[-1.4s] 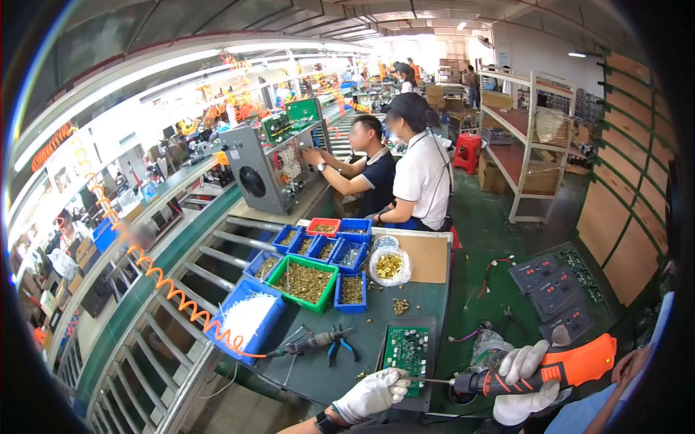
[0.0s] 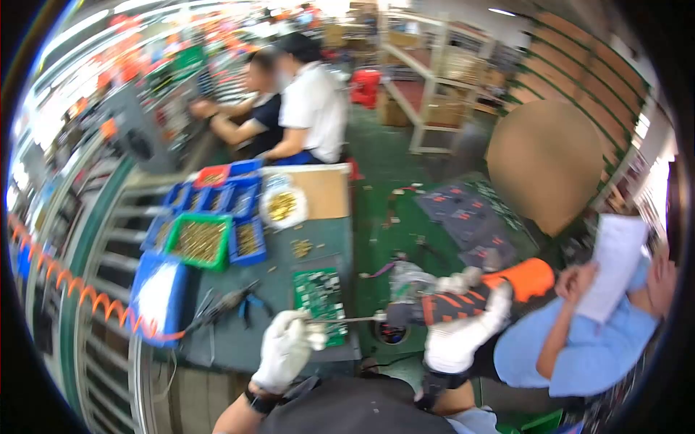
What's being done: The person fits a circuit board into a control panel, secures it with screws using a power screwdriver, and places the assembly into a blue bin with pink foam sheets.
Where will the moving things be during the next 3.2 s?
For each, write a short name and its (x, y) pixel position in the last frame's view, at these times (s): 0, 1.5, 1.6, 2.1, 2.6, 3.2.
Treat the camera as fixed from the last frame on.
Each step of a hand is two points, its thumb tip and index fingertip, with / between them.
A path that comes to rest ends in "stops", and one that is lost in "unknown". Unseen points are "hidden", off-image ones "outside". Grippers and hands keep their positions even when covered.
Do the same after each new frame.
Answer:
orange power screwdriver: (472, 301) (293, 286) (286, 270) (312, 312) (332, 312) (378, 303)
grey control panel with circuit board: (321, 307) (308, 314) (306, 314) (315, 296) (320, 312) (320, 312)
left hand: (297, 317)/(307, 313) (304, 339)/(293, 332) (304, 338)/(292, 331) (304, 339)/(292, 330) (265, 337)/(265, 333) (275, 332)/(272, 331)
right hand: (507, 281)/(476, 278) (265, 310)/(272, 282) (260, 301)/(269, 278) (283, 330)/(273, 303) (298, 345)/(281, 289) (341, 322)/(348, 274)

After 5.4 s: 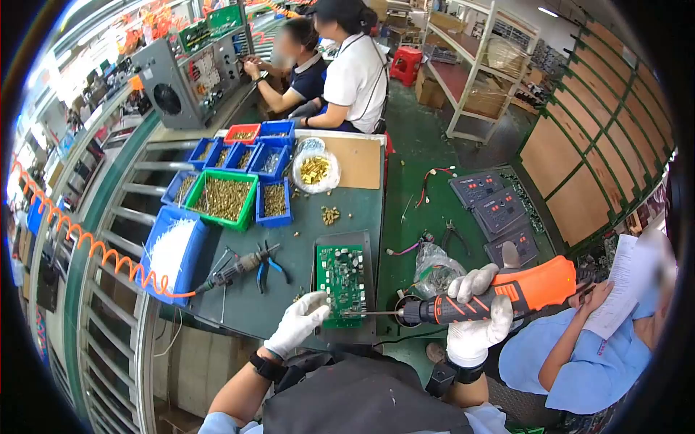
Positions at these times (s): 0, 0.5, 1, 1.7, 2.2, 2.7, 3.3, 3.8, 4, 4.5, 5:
orange power screwdriver: (489, 298) (445, 304) (421, 304) (379, 309) (478, 301) (503, 267) (473, 271) stops
left hand: (329, 308)/(327, 296) (349, 322)/(344, 278) (349, 320)/(344, 279) (346, 319)/(343, 279) (347, 319)/(346, 279) (350, 324)/(345, 279) (336, 341)/(343, 304) (349, 345)/(345, 303) (346, 346)/(344, 303) (344, 343)/(353, 308) (342, 344)/(353, 309)
right hand: (501, 301)/(482, 284) (392, 308)/(406, 288) (365, 316)/(372, 269) (342, 312)/(340, 285) (459, 296)/(433, 299) (517, 262)/(507, 265) (515, 286)/(511, 283) (502, 295)/(505, 288) (505, 289)/(510, 288) (501, 298)/(510, 289) (499, 296)/(501, 288)

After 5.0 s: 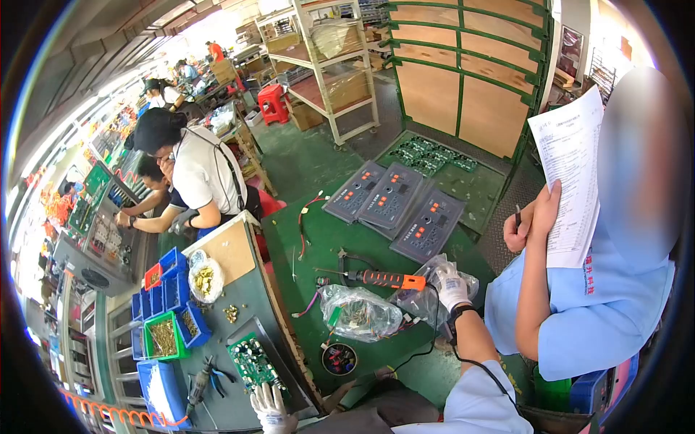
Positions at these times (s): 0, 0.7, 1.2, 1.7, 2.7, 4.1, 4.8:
grey control panel with circuit board: (257, 363) (255, 366) (248, 370) (195, 352) (208, 374) (217, 374) outside
blue knob: hidden hidden hidden (395, 323) (234, 353) (240, 353) (363, 433)
left hand: (291, 413)/(275, 386) (285, 409)/(276, 389) (274, 408)/(266, 387) (191, 367)/(188, 362) (197, 417)/(193, 402) (191, 408)/(194, 390) outside/(305, 427)
right hand: (439, 283)/(438, 273) (438, 278)/(438, 270) (439, 294)/(441, 287) (385, 330)/(389, 314) (238, 365)/(238, 345) (255, 359)/(258, 328) outside/(376, 433)

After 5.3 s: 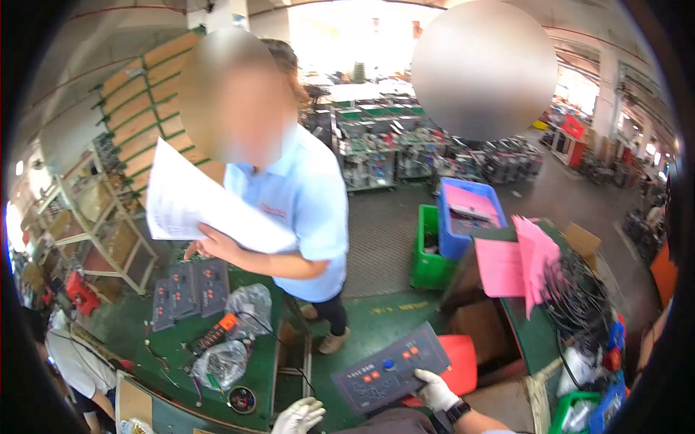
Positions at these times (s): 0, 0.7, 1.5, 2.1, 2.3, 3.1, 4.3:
grey control panel with circuit board: (391, 369) (395, 291) (405, 205) (444, 176) (455, 166) (470, 173) (470, 181)
blue knob: (388, 363) (394, 285) (403, 203) hidden hidden hidden hidden
grey control panel with circuit board: (470, 215) (470, 215) (470, 215) (470, 215) (470, 215) (473, 207) (473, 189)
left hand: (304, 409)/(312, 399) (362, 304)/(362, 298) (401, 217)/(407, 202) (434, 178)/(436, 177) (446, 167)/(449, 167) (463, 174)/(466, 174) (465, 180)/(465, 179)
right hand: (416, 371)/(409, 364) (416, 298)/(414, 297) (418, 210)/(415, 214) (459, 190)/(455, 198) (463, 208)/(462, 219) (467, 204)/(467, 207) (468, 189)/(471, 193)

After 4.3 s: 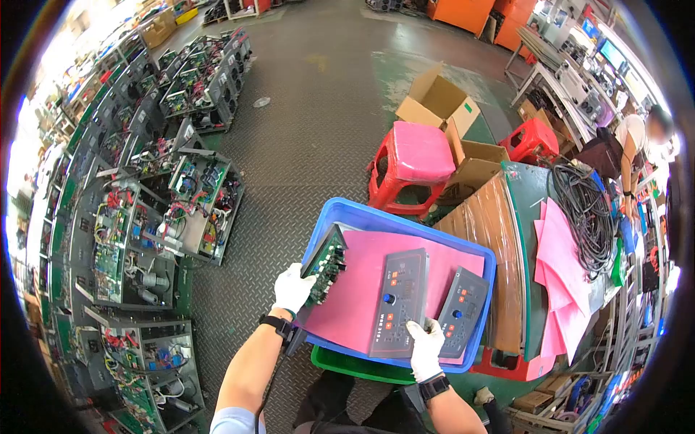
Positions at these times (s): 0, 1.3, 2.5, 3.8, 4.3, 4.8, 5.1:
grey control panel with circuit board: (325, 266) (325, 259) (330, 252) (336, 247) (335, 252) (334, 242) (335, 240)
grey control panel with circuit board: (400, 303) (439, 312) (427, 311) (428, 318) stops
pink foam sheet: (356, 291) (371, 282) (367, 290) (449, 294) (445, 301) stops
left hand: (315, 277)/(302, 268) (355, 327)/(352, 298) (322, 279)/(307, 261) (325, 262)/(315, 246) (323, 268)/(316, 252) (321, 264)/(317, 246) (321, 264)/(319, 245)
right hand: (409, 324)/(416, 319) (451, 334)/(457, 329) (439, 333)/(442, 328) (481, 322)/(478, 321) (469, 338)/(489, 321) (356, 289)/(367, 285) (348, 282)/(361, 286)

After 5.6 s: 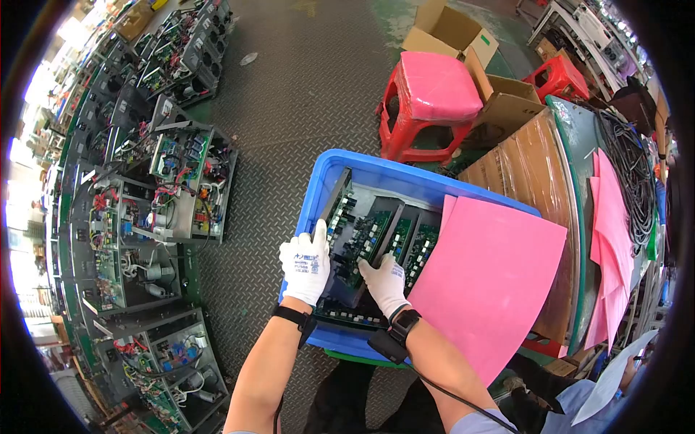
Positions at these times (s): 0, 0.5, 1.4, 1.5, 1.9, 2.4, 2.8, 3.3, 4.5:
grey control panel with circuit board: (338, 215) (338, 215) (338, 227) (339, 229) (335, 240) (335, 240) (335, 240) hidden hidden
grey control panel with circuit board: (465, 310) (465, 310) (465, 310) (465, 310) (465, 310) (465, 310) (465, 310) (465, 310) (418, 272)
pink foam sheet: (489, 282) (489, 282) (489, 282) (489, 282) (489, 282) (479, 291) (431, 283) (368, 253) (340, 254)
left hand: (325, 245)/(320, 221) (324, 245)/(320, 220) (321, 258)/(329, 234) (320, 258)/(326, 236) (315, 278)/(316, 250) (388, 368)/(381, 340) (407, 342)/(405, 332) (364, 320)/(364, 311) (359, 322)/(362, 314)
right hand: (360, 261)/(377, 265) (366, 264)/(380, 266) (358, 257)/(373, 261) (355, 256)/(370, 260) (406, 311)/(424, 284) (513, 326)/(516, 313) (526, 336)/(521, 301) (485, 331)/(505, 313) (434, 288)/(438, 271)

